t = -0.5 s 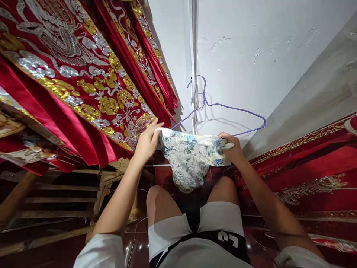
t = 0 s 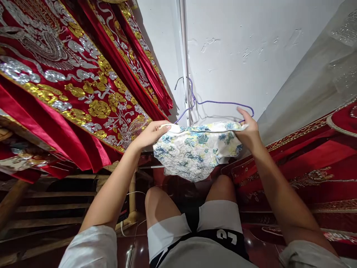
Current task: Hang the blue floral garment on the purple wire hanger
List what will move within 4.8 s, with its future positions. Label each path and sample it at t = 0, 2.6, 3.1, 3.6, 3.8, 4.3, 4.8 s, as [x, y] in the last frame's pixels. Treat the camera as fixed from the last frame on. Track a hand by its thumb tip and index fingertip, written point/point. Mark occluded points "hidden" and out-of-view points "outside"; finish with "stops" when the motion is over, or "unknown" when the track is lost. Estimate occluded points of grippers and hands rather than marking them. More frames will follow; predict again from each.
blue floral garment: [195, 150] [142, 173] [181, 151] [183, 153] [181, 150] [181, 148] [188, 144]
purple wire hanger: [205, 115] hidden hidden [186, 122] stops
right hand: [230, 127]/[235, 114] [216, 193]/[192, 180] [212, 177]/[198, 176] [194, 166]/[194, 176] [188, 162]/[190, 171] [192, 167]/[194, 176] [194, 163]/[193, 169]

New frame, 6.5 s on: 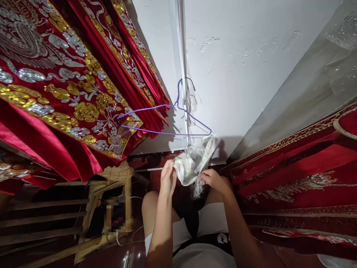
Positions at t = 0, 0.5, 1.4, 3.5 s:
blue floral garment: [193, 164] [187, 192] [187, 165] [191, 153]
purple wire hanger: [172, 121] [172, 121] [172, 121] [188, 124]
left hand: [174, 164]/[176, 166] [187, 176]/[189, 162] [175, 179]/[177, 177] [147, 130]/[149, 131]
right hand: [199, 174]/[200, 181] [185, 188]/[188, 182] [196, 136]/[192, 125] [239, 123]/[231, 128]

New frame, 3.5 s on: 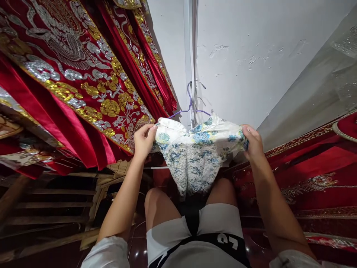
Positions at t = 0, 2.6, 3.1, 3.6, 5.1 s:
blue floral garment: [195, 150] [184, 158] [183, 146] [186, 152] [198, 152]
right hand: [243, 124]/[235, 129] [217, 176]/[203, 176] [219, 175]/[206, 176] [199, 170]/[200, 179] [193, 130]/[194, 139]

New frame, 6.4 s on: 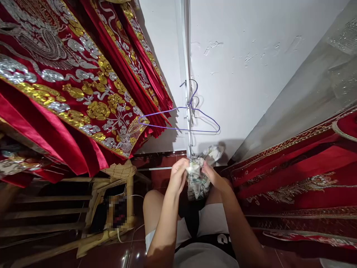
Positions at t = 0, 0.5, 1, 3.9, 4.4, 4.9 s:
blue floral garment: [199, 173] [197, 186] [187, 171] [155, 158] [181, 157] [179, 152]
left hand: [188, 162]/[189, 167] [191, 182]/[187, 182] [171, 172]/[166, 178] unknown
right hand: [199, 163]/[193, 171] [203, 173]/[208, 169] [202, 139]/[202, 141] [207, 185]/[192, 180] [206, 173]/[199, 177] [191, 173]/[192, 184]

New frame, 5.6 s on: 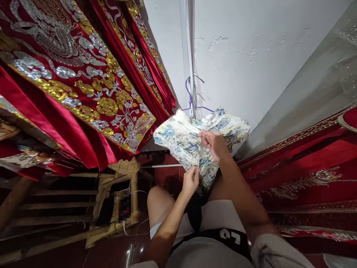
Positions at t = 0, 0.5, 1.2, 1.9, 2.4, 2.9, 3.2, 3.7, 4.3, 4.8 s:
blue floral garment: [198, 143] [200, 147] [197, 140] [197, 178] [197, 167] [188, 166] [191, 165] [198, 160] [197, 153] [198, 150]
purple wire hanger: [194, 119] [194, 119] [194, 119] [194, 119] [194, 119] [194, 119] [194, 119] [213, 122] [199, 118] [196, 117]
left hand: [199, 170]/[199, 175] [195, 126]/[197, 120] [159, 145]/[162, 144] [193, 162]/[196, 164] [190, 180]/[189, 181] [168, 174]/[165, 181] [158, 152]/[161, 149] [174, 129]/[176, 130] [169, 132]/[170, 136] [160, 131]/[159, 132]
right hand: [198, 131]/[199, 139] [199, 121]/[197, 131] [199, 155]/[199, 163] [198, 157]/[191, 166] [202, 142]/[195, 139] [202, 137]/[197, 131] [208, 139]/[207, 139] [209, 140]/[210, 142] [224, 125]/[230, 106] [230, 126]/[234, 121]

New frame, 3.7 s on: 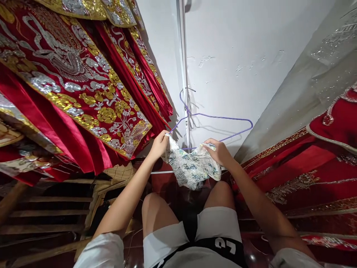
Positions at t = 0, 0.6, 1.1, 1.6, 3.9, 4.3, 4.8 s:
blue floral garment: [192, 165] [191, 158] [191, 156] [196, 161] hidden [190, 152] [185, 152]
purple wire hanger: [202, 130] [190, 126] [187, 125] [192, 129] hidden [185, 124] [191, 125]
left hand: [169, 136]/[172, 137] [164, 138]/[165, 142] [155, 137]/[155, 138] [159, 148]/[159, 148] unknown
right hand: [202, 146]/[203, 147] [217, 132]/[223, 115] [221, 133]/[225, 128] [224, 137]/[226, 118] unknown

